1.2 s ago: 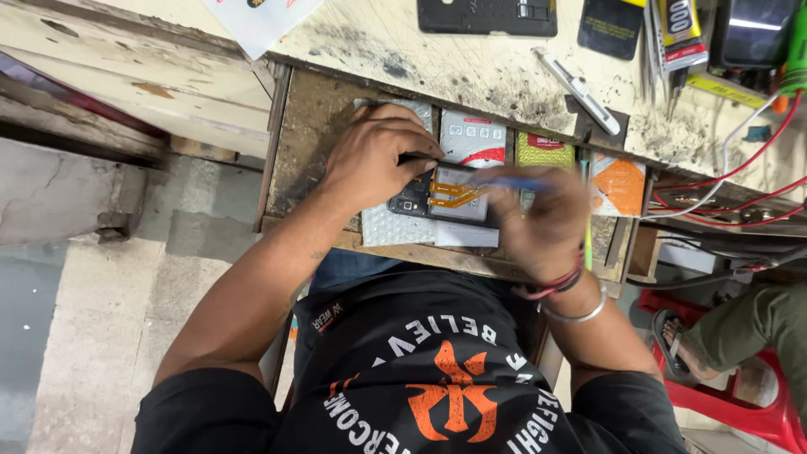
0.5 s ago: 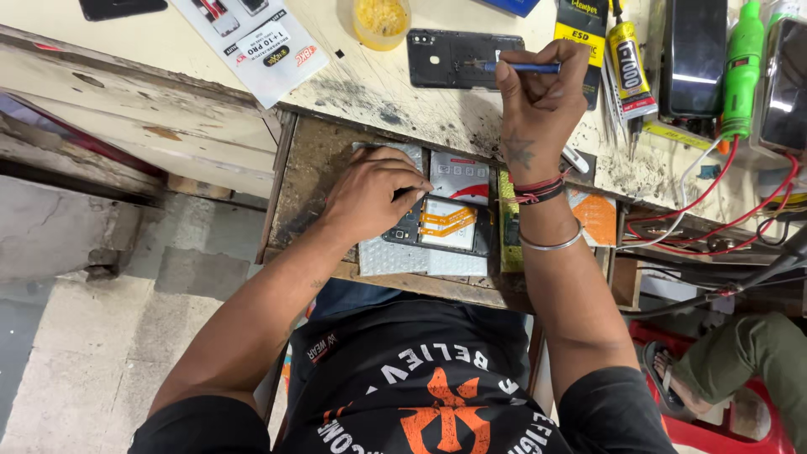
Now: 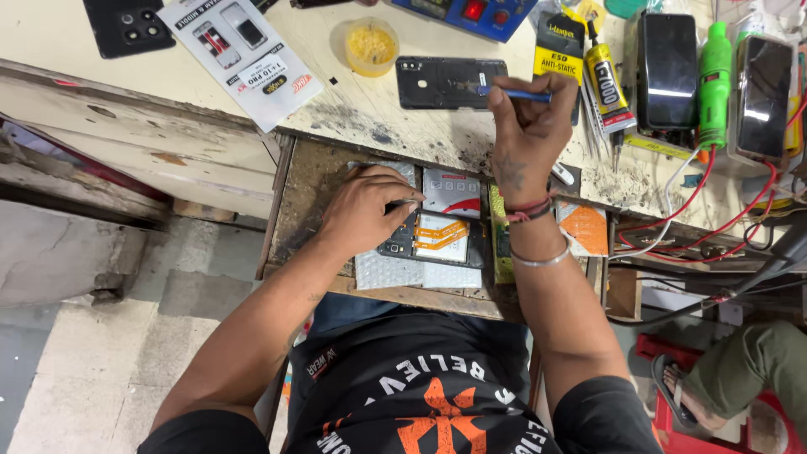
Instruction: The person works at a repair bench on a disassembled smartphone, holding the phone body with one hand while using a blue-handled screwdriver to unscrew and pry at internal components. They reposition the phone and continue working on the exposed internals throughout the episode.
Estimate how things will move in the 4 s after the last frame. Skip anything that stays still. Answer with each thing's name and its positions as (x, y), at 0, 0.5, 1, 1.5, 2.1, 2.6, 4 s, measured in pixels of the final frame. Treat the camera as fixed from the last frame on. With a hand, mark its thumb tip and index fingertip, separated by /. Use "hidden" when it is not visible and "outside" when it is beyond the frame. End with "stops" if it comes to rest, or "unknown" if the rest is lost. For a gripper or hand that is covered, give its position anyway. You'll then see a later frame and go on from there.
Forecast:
blue-handled screwdriver: (509, 93) (475, 179) (466, 186) stops
right hand: (494, 90)/(532, 88) (461, 184)/(492, 160) (456, 188)/(480, 169) (451, 192)/(476, 173) (449, 193)/(474, 176) (450, 192)/(474, 175) (456, 189)/(478, 174)

